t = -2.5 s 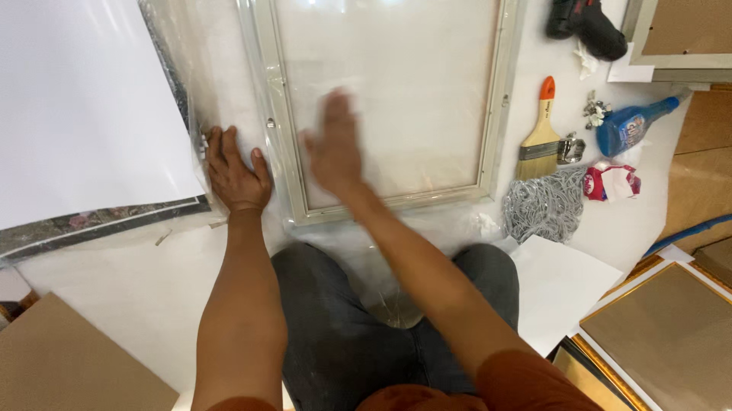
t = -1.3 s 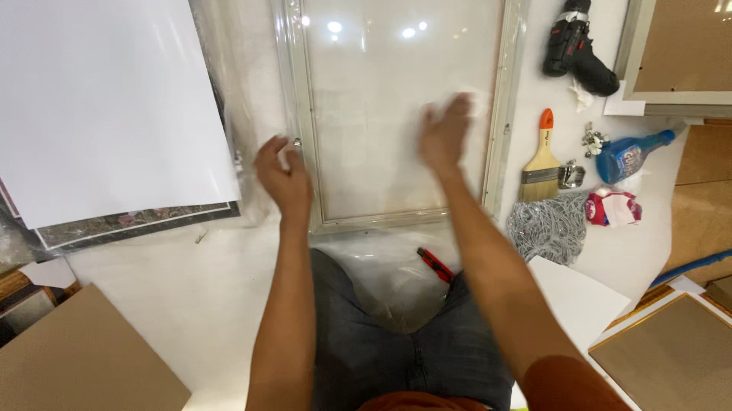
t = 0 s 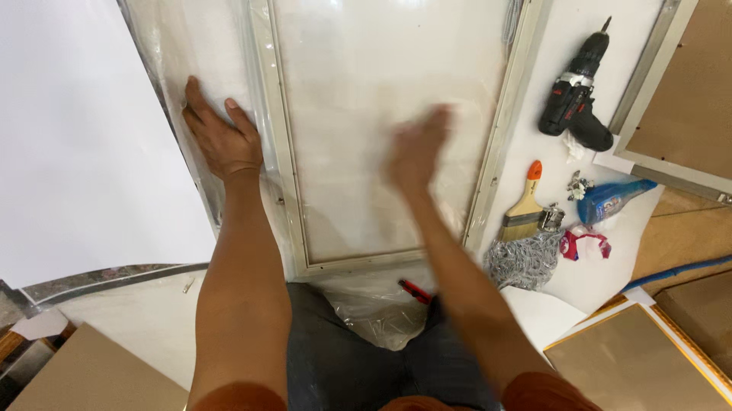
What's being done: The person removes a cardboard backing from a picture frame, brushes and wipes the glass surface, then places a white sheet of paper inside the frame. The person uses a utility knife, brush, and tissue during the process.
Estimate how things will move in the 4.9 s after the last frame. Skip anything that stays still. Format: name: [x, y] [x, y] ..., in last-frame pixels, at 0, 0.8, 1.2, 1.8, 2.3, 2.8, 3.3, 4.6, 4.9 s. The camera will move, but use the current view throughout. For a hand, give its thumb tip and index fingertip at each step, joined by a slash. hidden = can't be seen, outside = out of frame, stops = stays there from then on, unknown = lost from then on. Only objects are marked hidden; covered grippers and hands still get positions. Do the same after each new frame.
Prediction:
white tissue: [446, 112] [302, 87] [496, 67] [509, 45] [443, 3] outside outside outside outside
left hand: [226, 100]/[188, 78] [228, 102]/[191, 81] [227, 103]/[190, 82] [230, 102]/[194, 82] [228, 101]/[190, 80] [235, 103]/[197, 82] [240, 103]/[204, 81] [229, 109]/[194, 88] [230, 106]/[193, 86]
right hand: [388, 134]/[424, 107] [282, 124]/[303, 83] [443, 72]/[480, 49] [458, 58]/[499, 34] [409, 49]/[425, 4] [287, 48]/[296, 2] outside outside [269, 13]/outside

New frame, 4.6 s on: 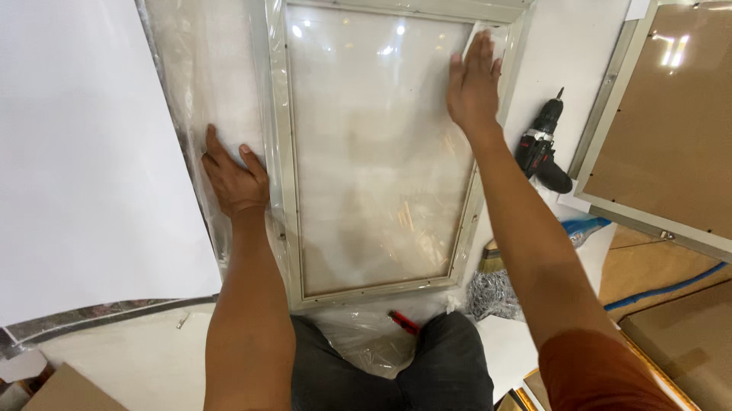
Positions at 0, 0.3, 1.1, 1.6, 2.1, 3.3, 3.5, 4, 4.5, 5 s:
white tissue: [485, 39] [301, 30] [462, 42] [476, 52] [327, 73] [404, 106] [316, 114] [414, 128] [482, 140] [325, 146]
right hand: [448, 58]/[475, 35] [285, 66]/[306, 26] [413, 50]/[446, 29] [438, 85]/[462, 52] [310, 121]/[330, 81] [365, 126]/[399, 101] [294, 162]/[316, 124] [375, 146]/[406, 123] [434, 162]/[461, 134] [309, 195]/[327, 151]

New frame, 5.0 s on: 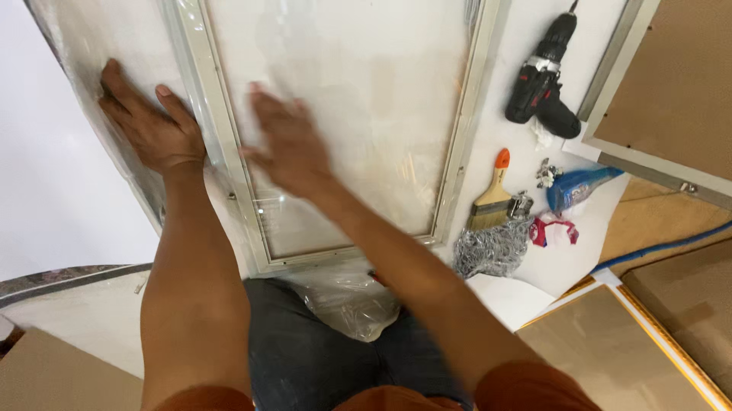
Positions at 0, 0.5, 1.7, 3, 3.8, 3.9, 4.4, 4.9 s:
white tissue: [263, 91] [346, 103] [434, 140] [447, 166] [394, 206] [314, 234] [404, 240] [425, 238]
left hand: [155, 97]/[112, 70] [161, 95]/[114, 70] [200, 189]/[182, 158] [203, 186]/[183, 156] [200, 187]/[184, 160] [200, 185]/[185, 158] stops
right hand: [250, 153]/[265, 98] [304, 141]/[340, 105] [397, 161]/[420, 132] [405, 183]/[437, 164] [348, 237]/[373, 211] [292, 268]/[310, 237] [371, 257]/[396, 237] [395, 250]/[418, 232]

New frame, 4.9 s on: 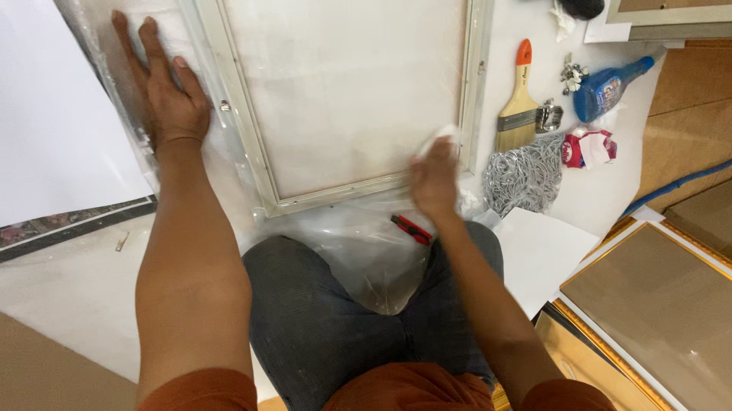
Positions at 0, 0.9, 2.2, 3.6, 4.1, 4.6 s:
white tissue: [441, 140] [360, 119] [417, 21] outside outside outside
left hand: [169, 68]/[144, 19] [169, 66]/[141, 16] [167, 64]/[140, 16] [156, 32]/outside [158, 28]/outside [164, 34]/outside
right hand: [408, 158]/[433, 137] [329, 154]/[356, 125] [368, 37]/[412, 15] outside outside outside

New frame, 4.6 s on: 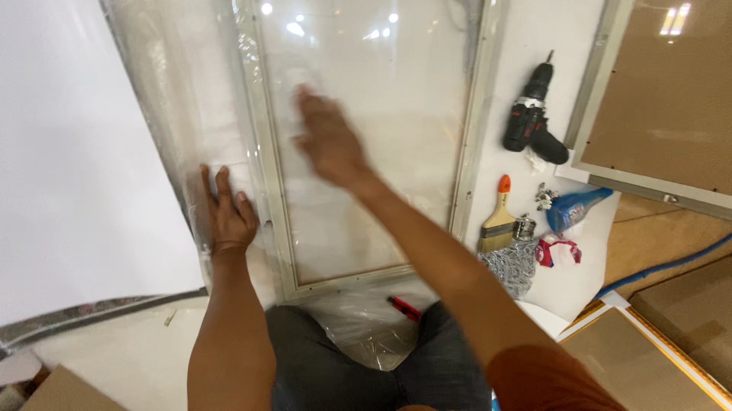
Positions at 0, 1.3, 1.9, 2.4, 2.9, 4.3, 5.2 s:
white tissue: [303, 87] [272, 12] [308, 32] [462, 40] [387, 90] [353, 160] [452, 181]
right hand: [306, 137]/[312, 97] [261, 54]/[277, 15] [297, 80]/[312, 42] [424, 72]/[446, 43] [376, 129]/[383, 93] [339, 203]/[348, 164] [413, 205]/[435, 179]

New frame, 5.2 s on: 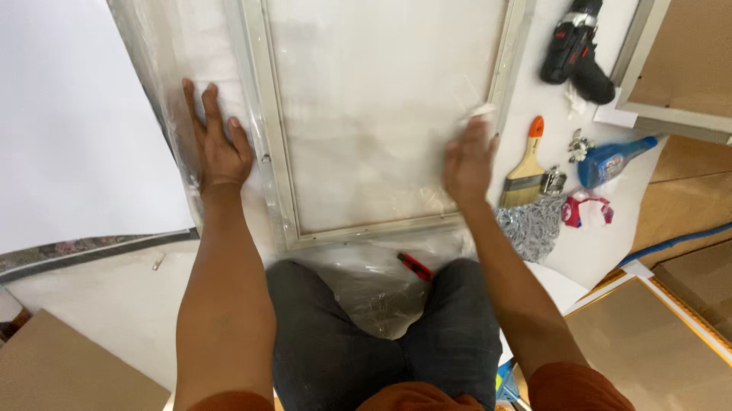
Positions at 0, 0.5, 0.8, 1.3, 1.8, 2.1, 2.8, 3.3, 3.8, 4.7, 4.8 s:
white tissue: [478, 118] [348, 170] [441, 190] [440, 180] [424, 174] [424, 175] [337, 52] [314, 124] [346, 74] outside [386, 126]
left hand: [229, 119]/[212, 86] [228, 133]/[214, 96] [228, 129]/[215, 95] [227, 130]/[214, 93] [220, 129]/[208, 87] [221, 127]/[209, 86] [230, 118]/[209, 82] [230, 116]/[214, 80] [224, 112]/[208, 79] [228, 106]/[210, 73] [224, 105]/[207, 71]
right hand: [429, 144]/[458, 115] [338, 209]/[347, 177] [404, 210]/[426, 188] [420, 208]/[424, 185] [455, 213]/[464, 194] [447, 205]/[450, 192] [336, 107]/[311, 60] [317, 163]/[298, 122] outside [386, 33]/outside [388, 163]/[380, 122]

